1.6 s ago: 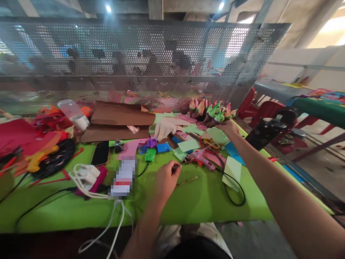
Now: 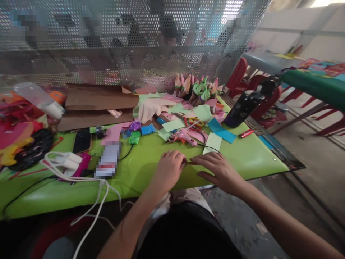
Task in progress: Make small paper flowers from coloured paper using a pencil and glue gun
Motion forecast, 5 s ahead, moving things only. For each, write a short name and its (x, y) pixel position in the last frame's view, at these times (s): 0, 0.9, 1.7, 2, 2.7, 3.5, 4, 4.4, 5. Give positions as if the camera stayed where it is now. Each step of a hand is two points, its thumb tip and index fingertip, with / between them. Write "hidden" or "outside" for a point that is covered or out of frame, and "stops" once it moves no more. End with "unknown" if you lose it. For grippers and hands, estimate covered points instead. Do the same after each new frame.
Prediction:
yellow wooden pencil: (191, 163) (226, 144) (223, 142) (223, 142) (226, 144) (226, 144) hidden hidden hidden
brown paper square with rounded corner: hidden hidden (145, 127) (146, 128) (147, 131) (147, 146) (153, 148) (153, 149) (152, 151)
pink glue gun: (185, 137) (185, 137) (185, 137) (185, 137) (185, 137) (185, 136) (198, 135) stops
small bag of blue beads: (148, 129) hidden hidden (129, 125) stops
left hand: (183, 165)/(184, 164) (150, 133)/(154, 131) (134, 128)/(139, 123) (144, 131)/(143, 126) (142, 137)/(145, 136) (144, 155)/(146, 150) (156, 149)/(157, 146) (171, 133)/(172, 122) (161, 126)/(164, 120)
right hand: (198, 170)/(190, 161) (231, 147)/(230, 144) (232, 150)/(231, 146) (232, 150)/(232, 145) (234, 146)/(232, 142) (191, 142)/(192, 142) (206, 139)/(206, 138) (202, 138)/(205, 139) (202, 137)/(204, 138)

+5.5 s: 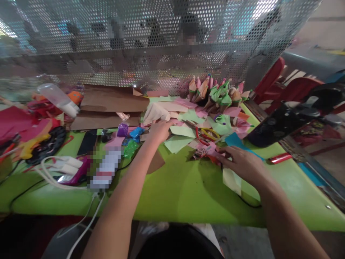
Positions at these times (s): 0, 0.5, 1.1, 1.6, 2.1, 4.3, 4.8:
blue craft knife: hidden (166, 116) (156, 119) stops
left hand: (166, 131)/(174, 126) (157, 122)/(158, 119) (162, 130)/(163, 125) (164, 134)/(166, 129) (158, 136)/(160, 130) (176, 142)/(175, 138) (168, 138)/(168, 131)

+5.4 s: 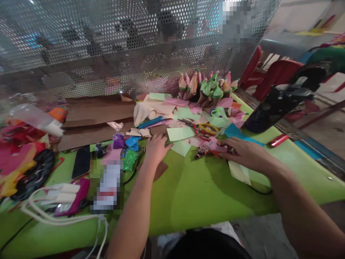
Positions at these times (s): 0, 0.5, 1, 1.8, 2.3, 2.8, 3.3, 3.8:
brown paper square with rounded corner: (160, 170) (160, 170) (160, 170) (156, 168) (185, 188) (182, 186) stops
left hand: (171, 144)/(168, 139) (161, 138)/(156, 131) (154, 135)/(155, 133) (164, 182)/(158, 167) (185, 202)/(183, 182) (164, 186)/(166, 183) (147, 205)/(149, 210) (147, 199)/(150, 195)

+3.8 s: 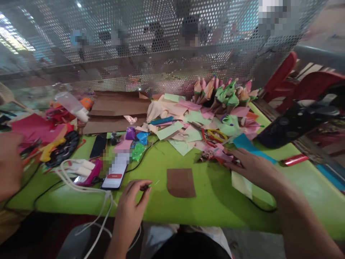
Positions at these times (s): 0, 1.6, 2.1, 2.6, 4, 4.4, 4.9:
light green paper strip: (169, 130) (169, 130) (169, 130) (174, 128) (153, 114) stops
light green paper rectangle: (192, 135) (192, 135) (192, 135) (192, 135) (192, 135) (192, 135) (189, 125)
left hand: (148, 186)/(151, 184) (171, 132)/(167, 134) (161, 129)/(161, 130) (173, 125)/(173, 126) (149, 126)/(150, 120) (150, 130)/(150, 117) (152, 130)/(149, 115)

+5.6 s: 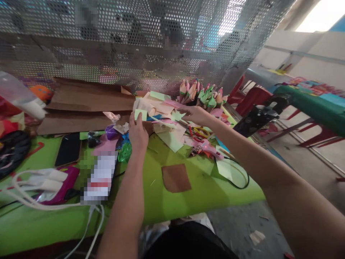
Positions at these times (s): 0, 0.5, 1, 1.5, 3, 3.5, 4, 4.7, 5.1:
yellow wooden pencil: hidden hidden hidden hidden hidden (239, 158) (232, 155) (252, 164) (234, 179)
light green paper strip: (141, 114) (142, 111) (139, 114) (136, 121) hidden (138, 117) (144, 116) (140, 126) (140, 126)
small brown paper piece: (148, 127) hidden hidden hidden hidden (128, 116) (138, 121) (154, 130) (154, 130)
yellow and red scissors: (198, 132) (193, 129) (197, 127) hidden (194, 120) stops
left hand: (141, 128)/(142, 113) (141, 124)/(141, 108) (144, 126)/(147, 109) (144, 126)/(147, 118) unknown
right hand: (183, 119)/(175, 111) (197, 132)/(190, 126) (191, 126)/(189, 119) (179, 122)/(176, 116) (159, 140)/(150, 140) (210, 134)/(199, 129) (241, 161)/(232, 157) (248, 170)/(244, 158) (227, 174)/(221, 175)

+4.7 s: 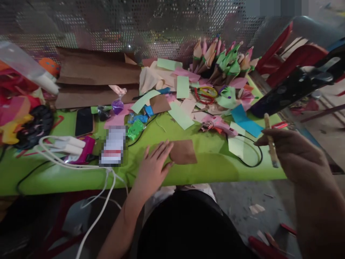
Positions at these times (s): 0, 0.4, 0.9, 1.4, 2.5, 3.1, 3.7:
yellow wooden pencil: (271, 141) (244, 154) (218, 146) (212, 146) (192, 154) (196, 162) (208, 157)
left hand: (170, 160)/(174, 143) (155, 183)/(163, 167) (178, 174)/(181, 160) (178, 174)/(182, 161) (178, 148)/(178, 149) (181, 154)/(183, 153) (189, 158)/(190, 150)
right hand: (264, 147)/(262, 135) (236, 149)/(230, 150) (199, 145)/(199, 144) (195, 144)/(201, 145) (218, 170)/(202, 154) (227, 178)/(217, 170) (210, 157)/(204, 153)

